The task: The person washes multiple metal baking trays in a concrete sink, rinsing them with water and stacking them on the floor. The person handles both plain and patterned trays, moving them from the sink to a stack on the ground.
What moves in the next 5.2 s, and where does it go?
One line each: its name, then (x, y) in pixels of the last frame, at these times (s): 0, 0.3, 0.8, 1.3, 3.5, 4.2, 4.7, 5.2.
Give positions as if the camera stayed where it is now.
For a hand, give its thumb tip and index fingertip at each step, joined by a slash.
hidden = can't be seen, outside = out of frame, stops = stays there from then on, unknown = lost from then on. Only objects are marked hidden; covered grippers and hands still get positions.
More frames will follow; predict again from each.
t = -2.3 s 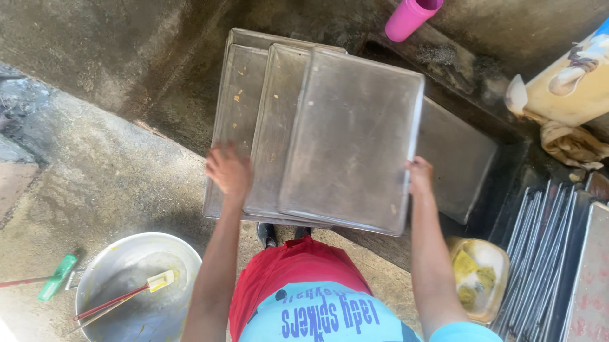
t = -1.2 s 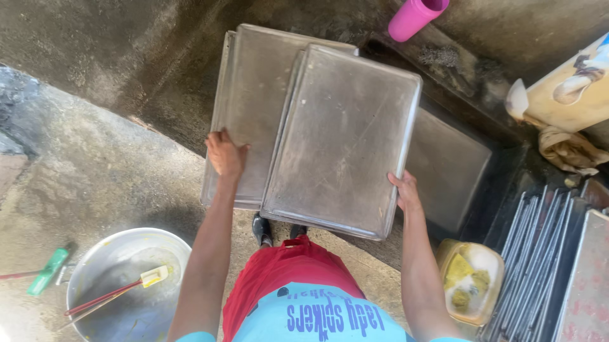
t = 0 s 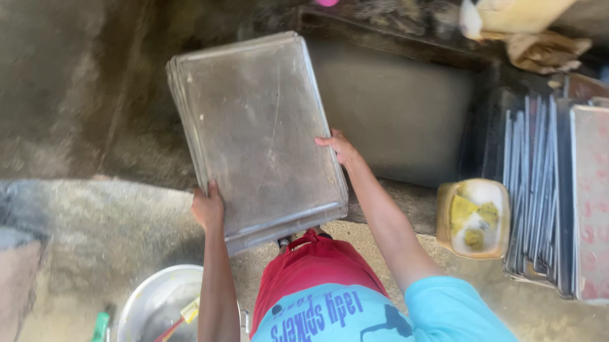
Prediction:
stack of plain metal baking trays: (259, 143) (315, 135) (356, 100) (365, 93) hidden hidden hidden (369, 84)
stack of silver trays with red spots: (592, 199) (592, 199) (592, 199) (592, 199) outside (548, 152) (382, 123) (366, 48)
left hand: (215, 181)/(205, 192) (238, 143)/(223, 143) (289, 64)/(277, 39) (289, 95)/(270, 80) unknown
right hand: (316, 141)/(316, 134) (355, 166)/(354, 156) (351, 147)/(364, 146) (329, 123)/(330, 124) outside (574, 211)/(567, 200) (445, 129)/(434, 132) (443, 105)/(422, 110)

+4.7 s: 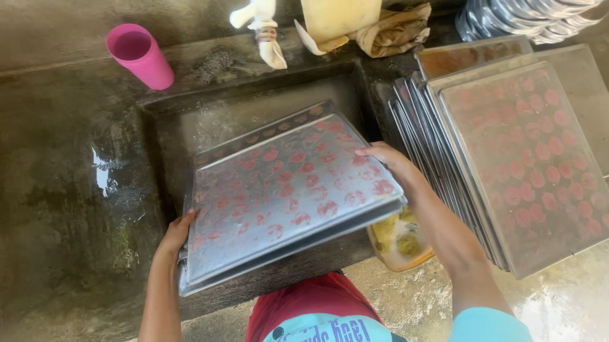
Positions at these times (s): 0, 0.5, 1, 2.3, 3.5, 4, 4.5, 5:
stack of silver trays with red spots: (290, 195) (231, 150) (230, 135) (242, 129) (250, 140) (282, 138) stops
stack of dark trays with pink circles: (523, 161) (523, 161) (523, 161) (523, 161) (523, 161) (523, 161) (485, 165) (499, 165)
left hand: (192, 208)/(187, 216) (131, 185)/(166, 184) (116, 153)/(156, 154) (135, 135)/(152, 139) (202, 192)/(183, 199) (429, 103)/(429, 77) (446, 96)/(409, 90) (391, 96)/(364, 111)
right hand: (358, 153)/(353, 154) (350, 121)/(336, 132) (358, 115)/(337, 117) (359, 118)/(343, 117) (337, 149)/(345, 152) (513, 218)/(545, 211) (523, 247)/(517, 244) (576, 243)/(571, 226)

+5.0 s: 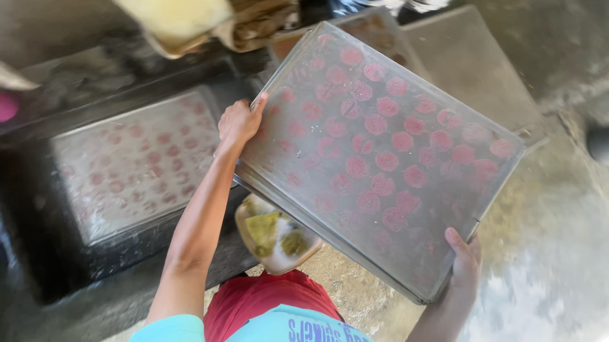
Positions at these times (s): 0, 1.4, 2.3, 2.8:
stack of dark trays with pink circles: (376, 157) (86, 156) (81, 158) (128, 174)
left hand: (264, 95)/(249, 113) outside outside (46, 231)/(58, 232)
right hand: (446, 231)/(450, 212) (224, 110)/(205, 118) (213, 129)/(207, 120) (236, 165)/(255, 162)

